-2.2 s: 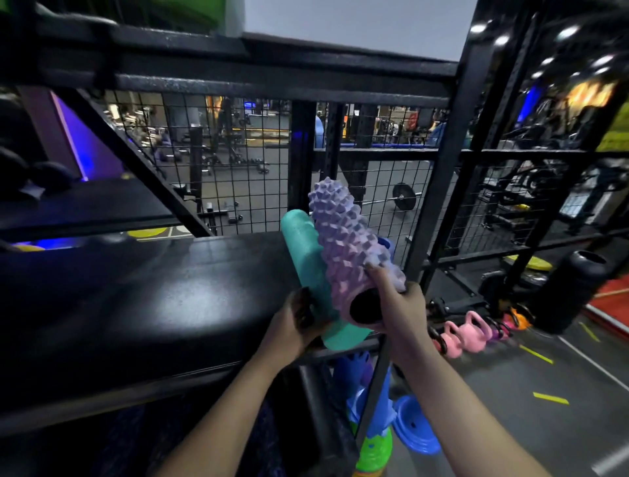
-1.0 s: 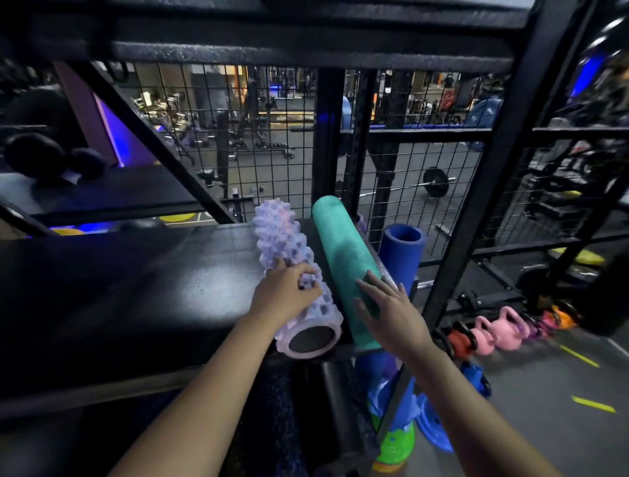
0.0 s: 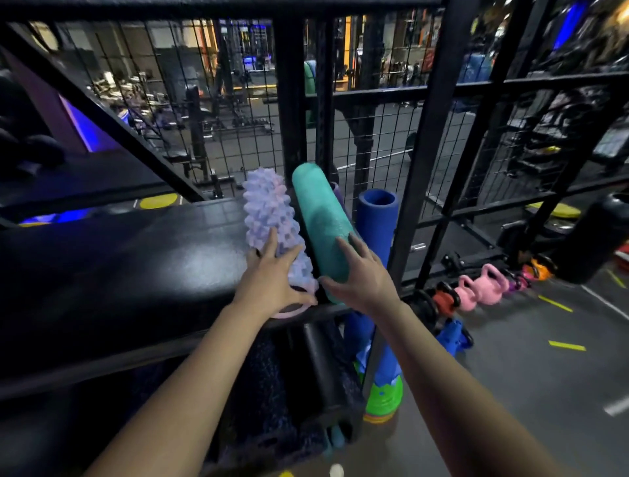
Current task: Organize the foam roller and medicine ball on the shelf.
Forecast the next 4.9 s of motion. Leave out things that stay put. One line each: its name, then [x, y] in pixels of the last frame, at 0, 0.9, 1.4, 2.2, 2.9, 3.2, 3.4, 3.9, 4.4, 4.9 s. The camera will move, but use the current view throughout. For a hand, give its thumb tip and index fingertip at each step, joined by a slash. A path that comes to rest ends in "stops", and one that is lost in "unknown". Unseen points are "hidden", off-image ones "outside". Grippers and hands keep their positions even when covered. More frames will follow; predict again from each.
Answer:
purple knobbly foam roller: [276, 236] [281, 232] [275, 249] hidden hidden hidden hidden hidden hidden hidden
teal foam roller: [326, 228] [328, 228] [335, 245] hidden hidden hidden hidden hidden hidden hidden
smooth black foam roller: [319, 374] [319, 374] [319, 374] [319, 374] [319, 374] [319, 374] [319, 374] [319, 374] [295, 341] [299, 340]
blue-speckled black foam roller: [260, 384] [260, 384] [260, 384] [260, 357] [235, 356] [233, 356] [235, 357] [230, 359] [222, 362] [221, 364]
blue-speckled black foam roller: hidden hidden hidden [311, 412] [292, 396] [290, 398] [292, 397] [271, 368] stops
left hand: [316, 301]/[301, 242] [334, 303]/[319, 242] [332, 438]/[319, 401] [307, 387]/[300, 361] [271, 407]/[255, 369] [265, 402]/[262, 380] [263, 398]/[269, 380] [253, 388]/[230, 365] [248, 399]/[220, 366] [247, 401]/[220, 368]
right hand: [321, 278]/[339, 234] [333, 266]/[352, 231] [389, 405]/[387, 420] [348, 396]/[346, 407] [298, 414]/[301, 430] [290, 414]/[290, 424] [293, 416]/[292, 424] [299, 374]/[322, 379] [296, 380]/[335, 364] [299, 400]/[340, 380]

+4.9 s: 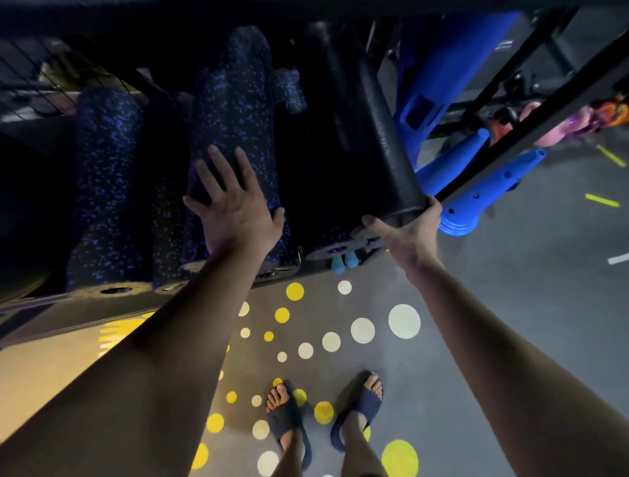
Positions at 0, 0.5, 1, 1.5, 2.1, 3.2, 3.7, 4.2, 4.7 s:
smooth black foam roller: [366, 128] [359, 139] stops
blue-speckled black foam roller: [233, 148] [236, 150] [197, 157] [167, 154] [263, 138] [262, 162] stops
blue-speckled black foam roller: [110, 192] [110, 192] [110, 192] [110, 192] [110, 192] [110, 192] [106, 188] [100, 187] [96, 188]
left hand: [282, 207]/[233, 150] [277, 219]/[215, 152] [242, 220]/[148, 182] [211, 212]/[128, 191] [300, 190]/[234, 166] [174, 289]/[171, 268] [129, 290]/[101, 241] [131, 275]/[99, 242] [127, 268]/[42, 234]
right hand: [366, 215]/[421, 195] [376, 245]/[404, 257] [256, 255]/[259, 271] [254, 243]/[261, 256] [319, 223]/[316, 231] [275, 289]/[268, 296] [172, 269]/[180, 286] [184, 258]/[187, 275] [176, 260]/[179, 282]

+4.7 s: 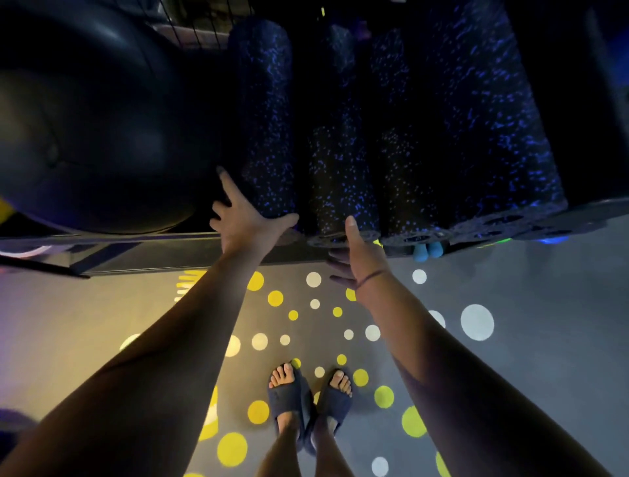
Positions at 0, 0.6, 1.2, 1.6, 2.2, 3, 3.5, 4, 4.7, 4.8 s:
blue-speckled black foam roller: [263, 128] [365, 92] [413, 104] [397, 140] stops
black medicine ball: [98, 118] [98, 118] [98, 118] [98, 118] [98, 118] [103, 149] [125, 173] [134, 178] [137, 205] [140, 215]
left hand: [297, 217]/[221, 167] [394, 168]/[305, 130] [397, 190]/[350, 162] [377, 193]/[341, 171] outside/[6, 215] outside outside [8, 240]/[35, 168] [13, 189]/outside outside
right hand: [347, 217]/[336, 241] [425, 241]/[391, 249] [453, 227]/[434, 233] [441, 246]/[426, 252] [247, 275]/[255, 294] [52, 227]/[89, 229] [45, 150]/[107, 127] [75, 148]/[91, 91] [116, 236]/[156, 273] [127, 187]/[149, 213]

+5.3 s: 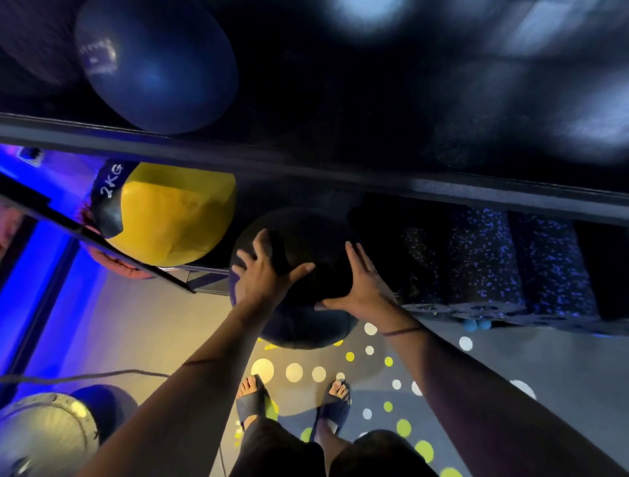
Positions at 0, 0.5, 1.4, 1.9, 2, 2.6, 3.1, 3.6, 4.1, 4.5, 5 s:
black medicine ball: [298, 277] [310, 248] [288, 241] [283, 252] [279, 253] [319, 242] [335, 237] stops
yellow and black 2KG medicine ball: [164, 211] [164, 211] [164, 211] [164, 211] [164, 211] [164, 211] [164, 211] [164, 211] [164, 211] [171, 214] [187, 215]
left hand: [313, 265]/[264, 232] [317, 264]/[294, 230] [275, 262]/[230, 239] [236, 263]/[227, 270] [219, 261]/[215, 271] [250, 222]/[259, 229] [299, 222]/[275, 215] [239, 245]/[224, 234] [88, 249]/[86, 233] [64, 220]/[67, 224] [90, 181]/[107, 220]
right hand: [317, 306]/[351, 242] [361, 214]/[367, 241] [338, 284]/[349, 265] [325, 192]/[326, 201] [341, 198]/[333, 214] [385, 211]/[379, 224] [387, 242]/[399, 235] [344, 230]/[340, 227] [165, 235]/[178, 230] [133, 241]/[149, 237] [157, 182]/[174, 167]

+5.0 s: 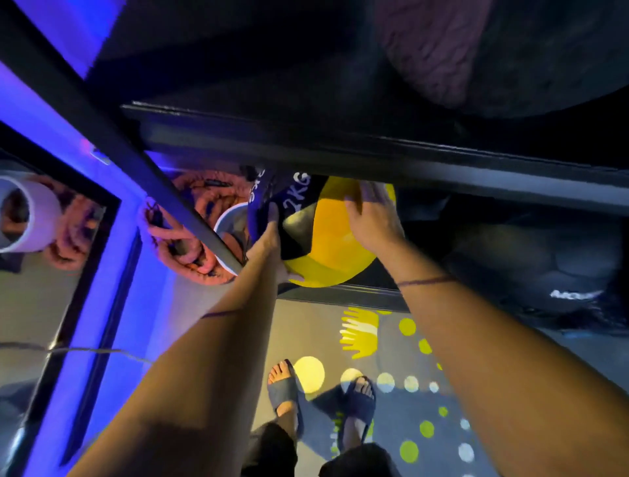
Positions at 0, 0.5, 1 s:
yellow and black 2KG medicine ball: [322, 226] [348, 236] [355, 258]
left hand: [282, 199]/[264, 239] [298, 249]/[299, 239] [273, 242]/[310, 256]
right hand: [349, 198]/[358, 178] [406, 236]/[410, 263] [408, 217]/[421, 223]

